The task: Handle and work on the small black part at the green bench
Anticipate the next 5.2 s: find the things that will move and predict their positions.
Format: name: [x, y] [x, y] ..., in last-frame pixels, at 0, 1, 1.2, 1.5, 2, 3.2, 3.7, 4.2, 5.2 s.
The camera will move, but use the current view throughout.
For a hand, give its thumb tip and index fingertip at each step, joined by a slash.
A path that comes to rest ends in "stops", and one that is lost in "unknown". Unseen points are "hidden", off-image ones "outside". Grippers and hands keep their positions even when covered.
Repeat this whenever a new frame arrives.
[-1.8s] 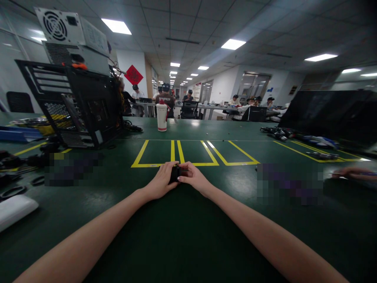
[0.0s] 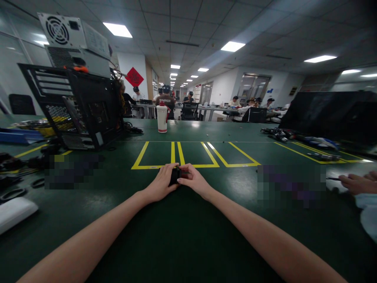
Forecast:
black computer mouse: [175, 176] [175, 176] [175, 176] [175, 176] [176, 176] [175, 176] [175, 176] [175, 176] [166, 174]
left hand: [178, 184]/[180, 166] [178, 184]/[180, 166] [178, 184]/[180, 166] [178, 184]/[180, 166] [178, 184]/[180, 166] [178, 184]/[180, 166] [178, 184]/[180, 166] [178, 184]/[180, 166] [171, 180]/[170, 164]

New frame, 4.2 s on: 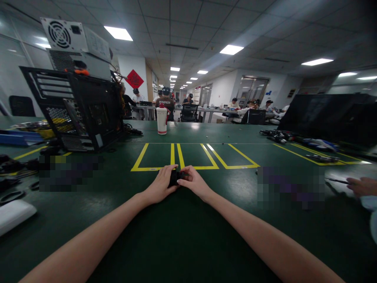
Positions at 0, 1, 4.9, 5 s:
black computer mouse: [174, 178] [165, 175] [136, 210] [164, 189]
left hand: [177, 186]/[179, 167] [170, 182]/[170, 166] [140, 218]/[148, 199] [165, 198]/[170, 183]
right hand: [180, 182]/[182, 172] [183, 186]/[184, 173] [194, 179]/[193, 176] [188, 178]/[185, 175]

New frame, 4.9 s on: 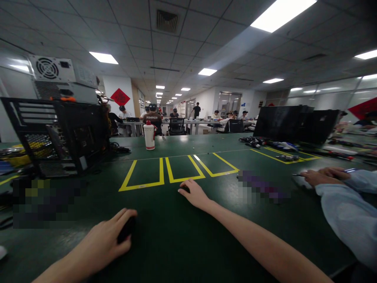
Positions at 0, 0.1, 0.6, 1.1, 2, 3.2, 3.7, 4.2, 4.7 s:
black computer mouse: [127, 228] [154, 203] [169, 187] [168, 187] [169, 190] stops
left hand: [131, 235]/[138, 215] [155, 212]/[159, 196] [174, 194]/[171, 176] [173, 195]/[172, 178] [174, 197]/[173, 178] [174, 198]/[173, 178] [175, 200]/[174, 181] stops
right hand: [181, 190]/[181, 187] [176, 189]/[174, 187] [174, 188]/[173, 181] [175, 190]/[172, 182] [176, 188]/[174, 184] [174, 193]/[173, 185] [174, 194]/[173, 185] [174, 193]/[173, 185] [174, 190]/[173, 184]

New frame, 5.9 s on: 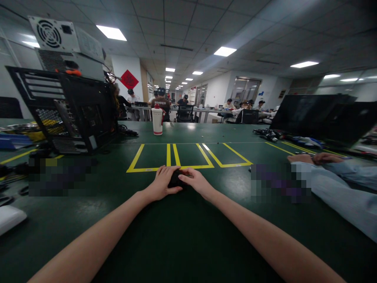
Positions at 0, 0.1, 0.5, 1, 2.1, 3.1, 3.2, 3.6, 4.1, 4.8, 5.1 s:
right hand: [181, 177]/[180, 172] [180, 181]/[180, 173] [181, 176]/[180, 172] [182, 176]/[180, 173] [181, 181]/[181, 173] [180, 184]/[181, 173] [180, 186]/[182, 173] [181, 176]/[180, 172] [181, 178]/[183, 174] stops

